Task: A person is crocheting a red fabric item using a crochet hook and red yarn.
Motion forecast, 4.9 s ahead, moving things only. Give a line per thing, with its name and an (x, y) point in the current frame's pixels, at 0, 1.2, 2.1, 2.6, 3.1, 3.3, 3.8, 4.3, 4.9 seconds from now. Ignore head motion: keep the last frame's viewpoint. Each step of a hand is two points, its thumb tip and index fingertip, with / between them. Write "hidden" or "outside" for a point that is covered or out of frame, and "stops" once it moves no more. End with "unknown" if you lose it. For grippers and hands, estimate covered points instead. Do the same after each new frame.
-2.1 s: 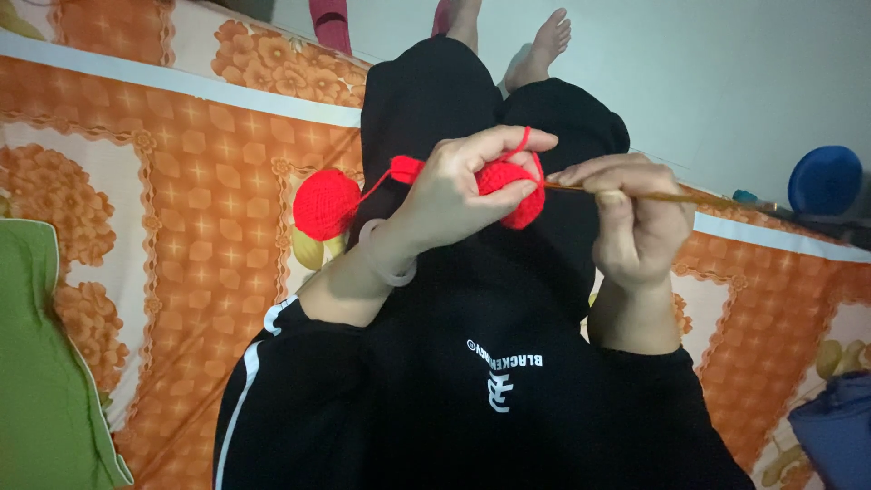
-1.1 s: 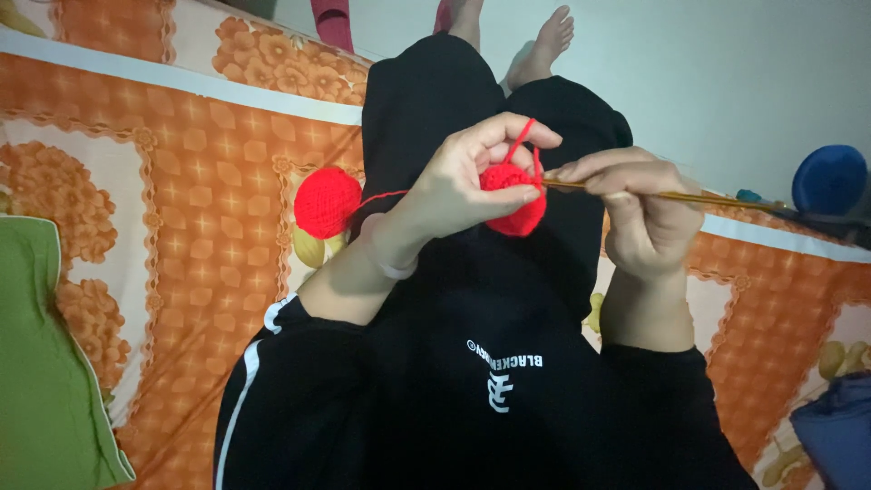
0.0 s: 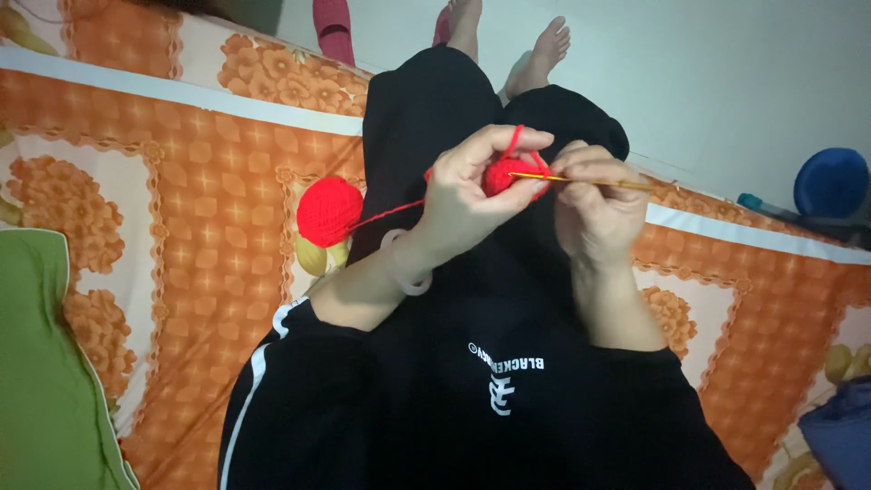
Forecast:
gold crochet hook: (591, 181) (637, 212) (652, 119) (697, 196) (641, 178) (642, 177) (631, 178) (648, 198) (640, 223)
red crocheted piece: (512, 178) (557, 235) (574, 178) (586, 218) (543, 191) (534, 187) (555, 190) (562, 195) (564, 190)
left hand: (545, 183)/(546, 135) (485, 230)/(501, 224) (481, 191)/(492, 184) (534, 237)/(569, 183) (553, 191)/(541, 101) (549, 185)/(542, 113) (546, 179)/(525, 100) (553, 197)/(531, 105) (547, 191)/(525, 101)
right hand: (563, 180)/(570, 171) (595, 212)/(591, 217) (622, 122)/(624, 124) (650, 190)/(650, 195) (601, 170)/(599, 172) (594, 168)/(590, 168) (609, 173)/(604, 173) (620, 183)/(609, 186) (617, 200)/(607, 202)

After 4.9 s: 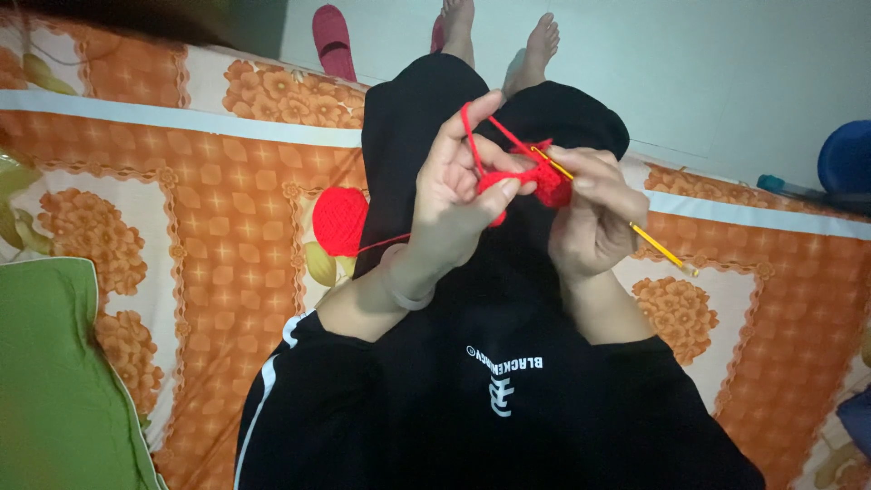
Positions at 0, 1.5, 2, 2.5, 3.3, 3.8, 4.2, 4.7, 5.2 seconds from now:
gold crochet hook: (611, 210) (608, 221) (584, 234) (562, 224) (588, 223) (603, 223) (599, 187) (618, 185) (626, 177)
red crocheted piece: (533, 182) (513, 189) (520, 204) (509, 180) (515, 195) (501, 186) (507, 187) (541, 187) (542, 191)
left hand: (516, 185)/(489, 98) (521, 175)/(489, 110) (510, 174)/(487, 101) (513, 178)/(475, 106) (502, 177)/(483, 98) (503, 177)/(477, 98) (512, 172)/(493, 103) (534, 194)/(528, 145) (512, 191)/(520, 145)
right hand: (585, 188)/(578, 191) (559, 195)/(556, 192) (543, 221)/(542, 211) (525, 185)/(532, 196) (561, 215)/(555, 218) (577, 207)/(560, 211) (588, 182)/(580, 187) (602, 179)/(595, 174) (607, 173)/(597, 168)

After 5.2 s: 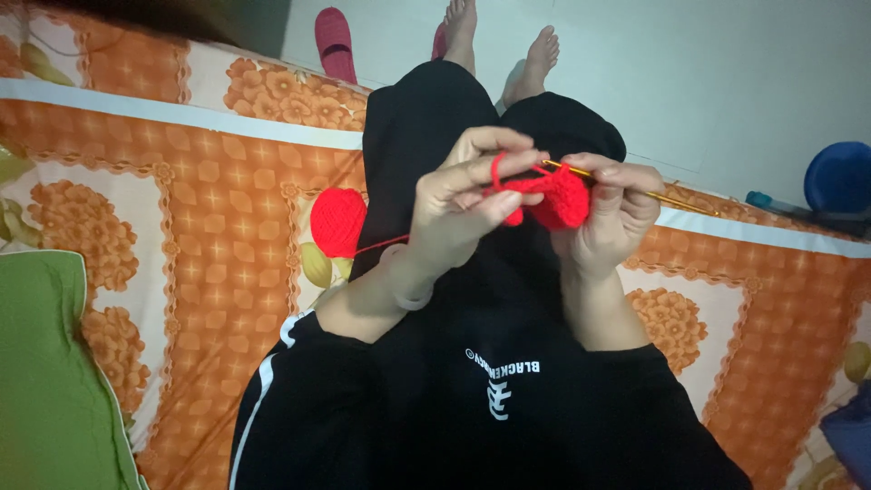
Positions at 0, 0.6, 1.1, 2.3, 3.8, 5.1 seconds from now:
gold crochet hook: (630, 188) (610, 210) (584, 199) (616, 204) (587, 198) (687, 245)
red crocheted piece: (548, 199) (531, 200) (532, 196) (506, 203) (502, 200) (634, 303)
left hand: (522, 198)/(530, 153) (532, 181)/(519, 129) (540, 185)/(513, 141) (522, 194)/(522, 127) (534, 187)/(539, 147) (499, 372)/(489, 359)
right hand: (612, 184)/(602, 178) (591, 201)/(581, 194) (569, 192)/(570, 182) (591, 194)/(582, 195) (569, 198)/(555, 192) (665, 264)/(669, 272)

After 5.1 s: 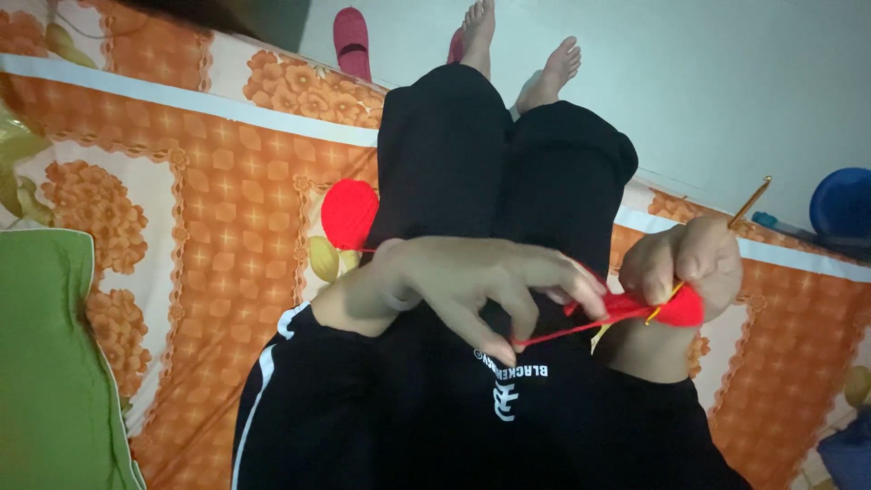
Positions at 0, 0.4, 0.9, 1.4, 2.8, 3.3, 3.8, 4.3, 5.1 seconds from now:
gold crochet hook: (708, 250) (740, 275) (751, 255) (668, 167) (627, 179) (639, 170) (648, 187) (631, 222) (576, 224)
red crocheted piece: (651, 306) (682, 327) (632, 292) (577, 194) (547, 197) (539, 193) (531, 187) (535, 186) (524, 156)
left hand: (517, 365)/(505, 354) (545, 367)/(579, 403) (553, 245)/(537, 242) (564, 199)/(547, 99) (539, 192)/(530, 99) (531, 175)/(520, 98) (531, 176)/(519, 99) (539, 180)/(520, 95) (534, 173)/(503, 105)
right hand: (684, 269)/(688, 276) (707, 319)/(722, 311) (720, 271)/(720, 283) (641, 164)/(629, 161) (604, 178)/(585, 175) (619, 172)/(599, 169) (612, 180)/(598, 181) (605, 202)/(587, 195) (561, 205)/(550, 191)

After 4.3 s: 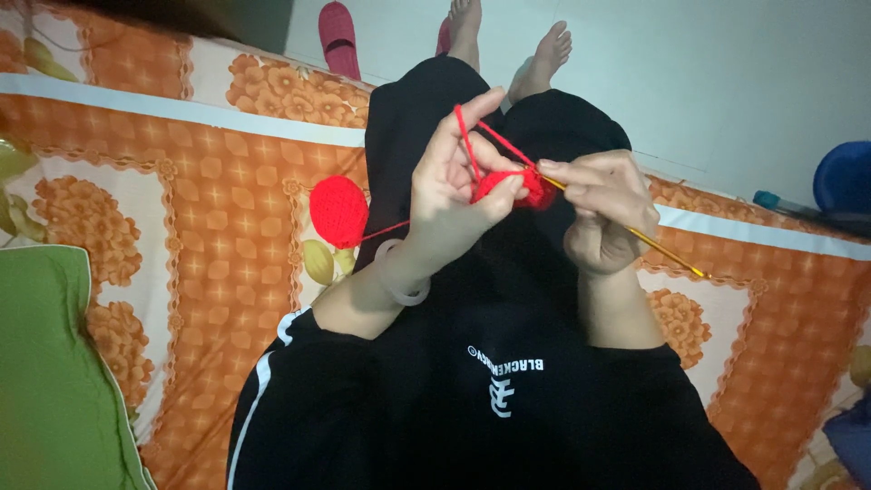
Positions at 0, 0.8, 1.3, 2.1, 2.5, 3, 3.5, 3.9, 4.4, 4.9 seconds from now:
gold crochet hook: (618, 222) (562, 226) (578, 229) (604, 221) (621, 218) (595, 181) (599, 210) (588, 165) (575, 158) (608, 191)
red crocheted piece: (519, 188) (505, 157) (511, 177) (512, 181) (504, 181) (515, 184) (516, 172) (520, 149) (506, 139) (512, 165)
left hand: (522, 181)/(498, 94) (517, 174)/(481, 106) (518, 181)/(482, 101) (512, 178)/(490, 86) (513, 178)/(494, 95) (528, 187)/(512, 117) (530, 181)/(512, 143) (530, 162)/(497, 114) (531, 163)/(523, 142) (531, 175)/(502, 102)
right hand: (590, 203)/(572, 196) (545, 207)/(534, 192) (556, 207)/(546, 194) (576, 202)/(566, 200) (597, 200)/(576, 201) (590, 182)/(577, 177) (569, 191)/(565, 181) (584, 160)/(574, 147) (569, 157)/(560, 139) (586, 181)/(573, 173)

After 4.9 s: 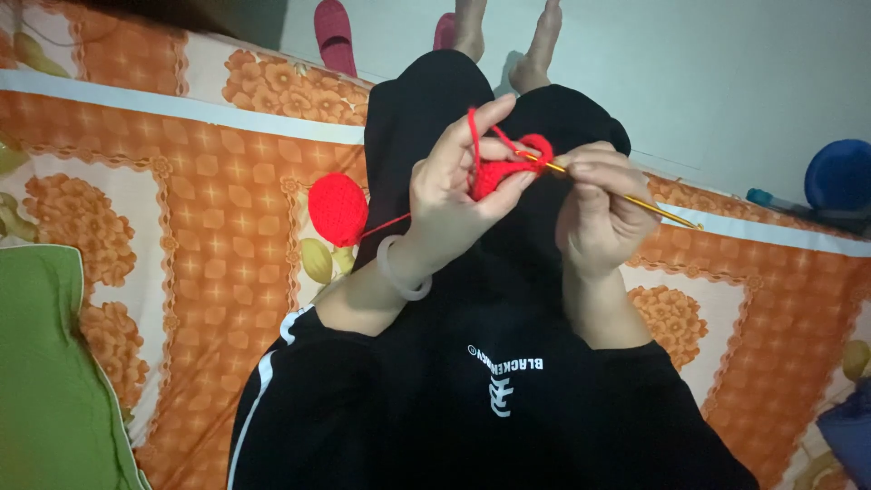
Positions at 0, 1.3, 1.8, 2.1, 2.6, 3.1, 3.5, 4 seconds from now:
gold crochet hook: (610, 189) (622, 168) (599, 175) (608, 160) (602, 151) (643, 177) (636, 206) (608, 230)
red crocheted piece: (514, 163) (504, 200) (503, 196) (514, 175) (524, 185) (518, 179) (514, 173) (517, 171)
left hand: (533, 173)/(505, 100) (517, 196)/(536, 139) (526, 170)/(528, 122) (524, 173)/(523, 122) (522, 177)/(528, 131) (523, 185)/(525, 133) stops
right hand: (588, 179)/(575, 171) (619, 172)/(595, 177) (586, 173)/(568, 168) (602, 155)/(582, 154) (604, 151)/(591, 149) (629, 176)/(604, 171) (606, 190)/(581, 189) (570, 204)/(558, 199)

